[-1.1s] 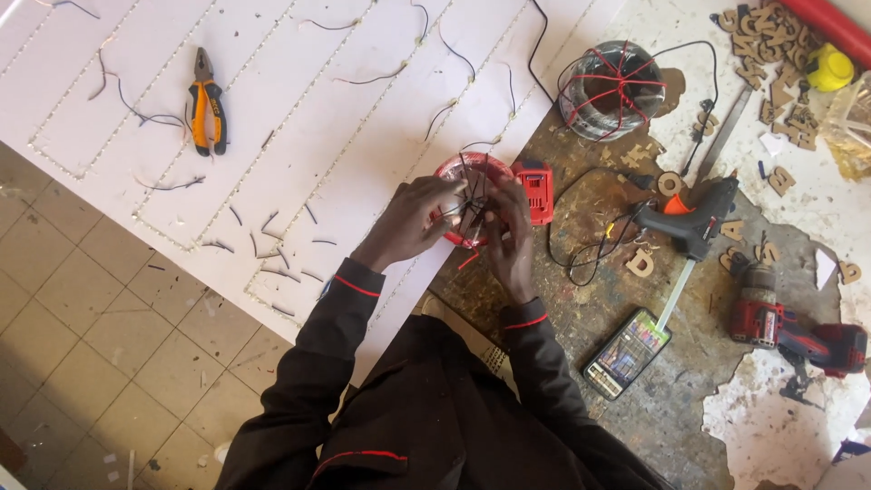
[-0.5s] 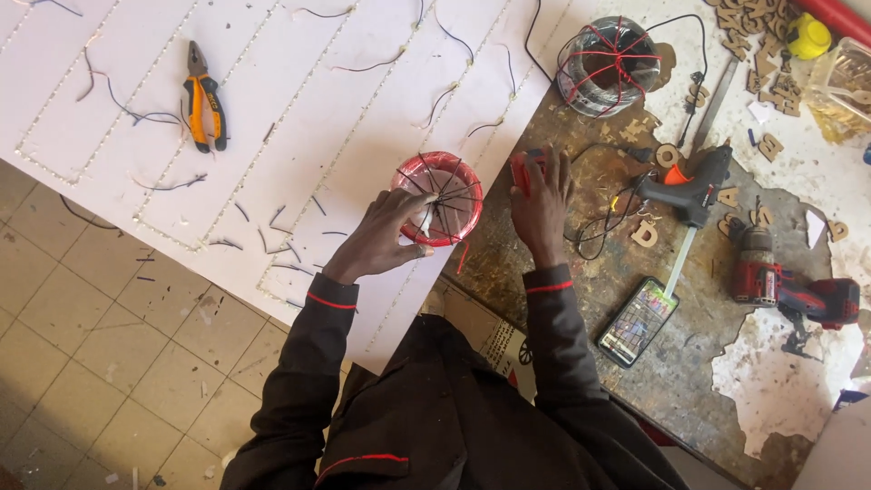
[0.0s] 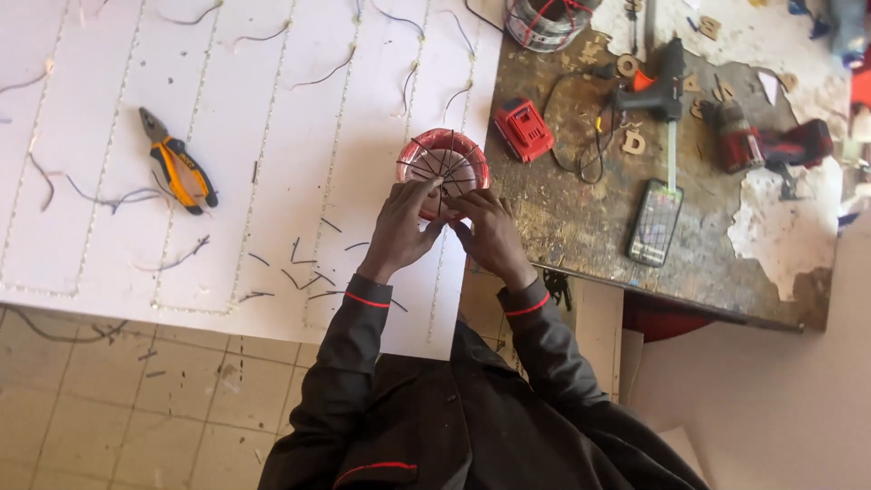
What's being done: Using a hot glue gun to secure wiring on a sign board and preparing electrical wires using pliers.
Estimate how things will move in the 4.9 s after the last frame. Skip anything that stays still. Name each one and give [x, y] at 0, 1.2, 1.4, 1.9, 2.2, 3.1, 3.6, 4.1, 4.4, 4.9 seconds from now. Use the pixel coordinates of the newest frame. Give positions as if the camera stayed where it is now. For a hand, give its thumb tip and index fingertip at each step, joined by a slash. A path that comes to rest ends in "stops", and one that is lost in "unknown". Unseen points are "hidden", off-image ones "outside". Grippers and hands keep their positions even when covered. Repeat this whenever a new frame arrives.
red wire coil: [442, 173] [441, 181] [446, 183] [451, 186] [441, 177] [442, 181] [405, 189] [205, 128] [79, 99] outside
small white glue bottle: hidden hidden hidden [486, 172] [580, 135] stops
left hand: [445, 220]/[444, 182] [438, 227]/[434, 159] [437, 231]/[442, 165] [455, 220]/[451, 167] [447, 220]/[438, 167] [465, 219]/[444, 171] [420, 231]/[407, 181] [237, 179]/[209, 130] [141, 152]/[83, 90] outside
right hand: [451, 224]/[442, 204] [445, 220]/[426, 197] [444, 212]/[431, 201] [527, 177]/[520, 165] [603, 119]/[595, 112] [480, 193]/[471, 188] [598, 198]/[573, 201] [675, 232]/[680, 219] [520, 136]/[505, 129] [398, 142]/[395, 135]

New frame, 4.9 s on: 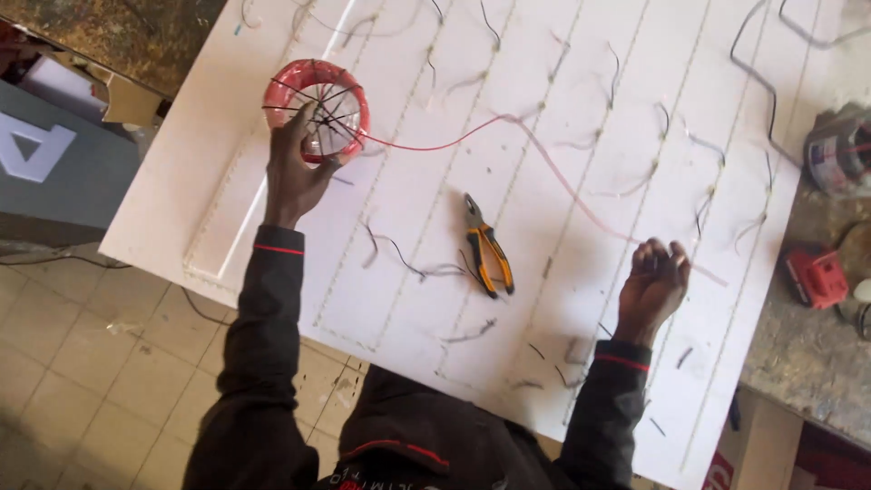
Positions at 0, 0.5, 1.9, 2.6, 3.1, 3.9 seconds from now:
red wire coil: [316, 112] [205, 34] [174, 20] [174, 20] [174, 20] hidden
short dark wire piece: [343, 181] [343, 181] [343, 181] [399, 151] [400, 245] hidden
short dark wire piece: [372, 152] [372, 152] [372, 152] [397, 149] [400, 242] hidden
left hand: [347, 154]/[311, 100] [248, 74]/[189, 27] [341, 138]/[358, 124] [344, 188]/[357, 187] [375, 214]/[376, 214] [418, 235]/[413, 233]
right hand: [678, 250]/[676, 243] [574, 216]/[575, 213] [373, 188]/[377, 164] [425, 164]/[408, 158] [402, 258]/[403, 252] [435, 244]/[427, 237]

